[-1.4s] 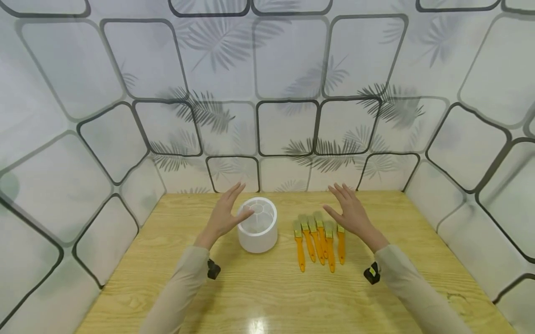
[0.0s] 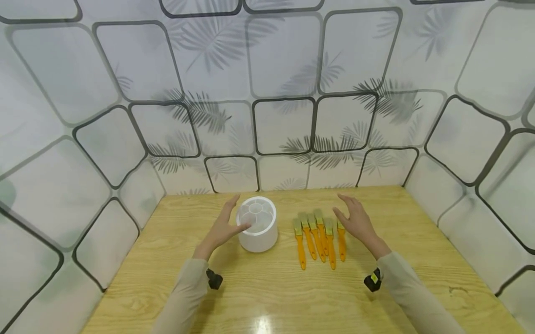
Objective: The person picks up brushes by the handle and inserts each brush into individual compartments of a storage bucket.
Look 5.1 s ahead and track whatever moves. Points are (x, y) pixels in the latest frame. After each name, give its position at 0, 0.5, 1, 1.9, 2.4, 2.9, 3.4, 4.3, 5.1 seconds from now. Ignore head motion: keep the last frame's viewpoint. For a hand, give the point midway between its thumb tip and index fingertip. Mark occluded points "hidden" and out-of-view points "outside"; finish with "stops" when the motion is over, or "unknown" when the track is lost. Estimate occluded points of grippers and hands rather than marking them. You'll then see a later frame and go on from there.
left hand: (245, 209) (244, 214) (244, 217) (244, 222) (244, 223) unknown
right hand: (335, 202) (337, 207) (340, 210) (341, 223) (342, 227) (341, 229) stops

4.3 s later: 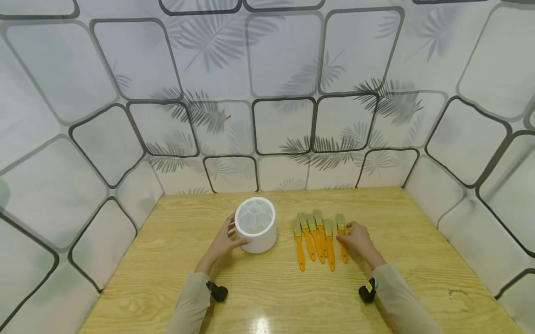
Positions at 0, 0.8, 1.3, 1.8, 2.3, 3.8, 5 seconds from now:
orange-handled paintbrush: (342, 238) (342, 237) (343, 238) (344, 237) (344, 233) (341, 224) (337, 219)
right hand: (341, 231) (342, 232) (342, 233) (344, 232) (343, 228) (340, 218) (337, 212)

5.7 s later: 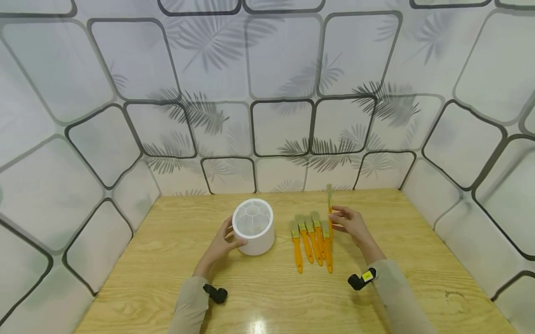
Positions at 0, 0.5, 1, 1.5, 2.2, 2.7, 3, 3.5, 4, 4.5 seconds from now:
orange-handled paintbrush: (330, 215) (327, 212) (323, 209) (320, 206) (315, 206) (310, 204) (308, 204) (305, 202) stops
right hand: (330, 211) (328, 208) (324, 204) (320, 203) (315, 204) (310, 203) (308, 203) (305, 202) stops

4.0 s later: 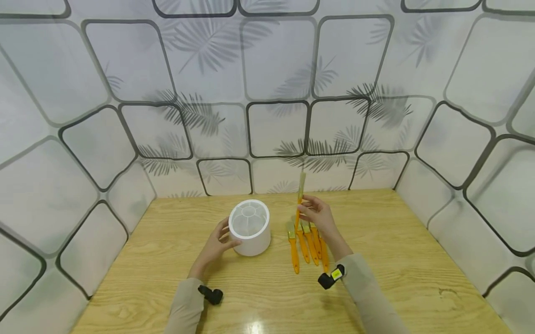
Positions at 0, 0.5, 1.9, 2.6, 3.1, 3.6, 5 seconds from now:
orange-handled paintbrush: (299, 201) (298, 201) (287, 199) (284, 197) (281, 194) (278, 190) (266, 195)
right hand: (300, 201) (297, 200) (288, 198) (284, 196) (281, 192) (278, 190) (266, 195)

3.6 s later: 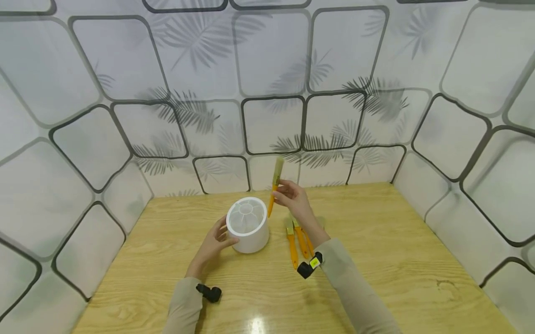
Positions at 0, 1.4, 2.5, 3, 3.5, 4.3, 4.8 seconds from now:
orange-handled paintbrush: (274, 187) (262, 192) (257, 200) (256, 215) stops
right hand: (275, 187) (262, 192) (258, 198) (264, 197) (267, 198) (275, 200) (278, 202)

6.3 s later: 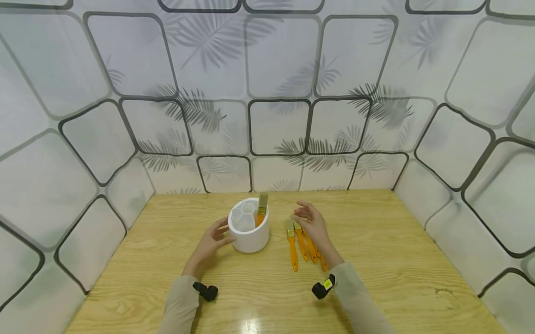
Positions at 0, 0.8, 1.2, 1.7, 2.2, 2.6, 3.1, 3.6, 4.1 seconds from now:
right hand: (295, 209) (299, 214) (300, 217) (304, 218) (308, 220) (309, 220) (313, 222) (315, 223) (317, 225)

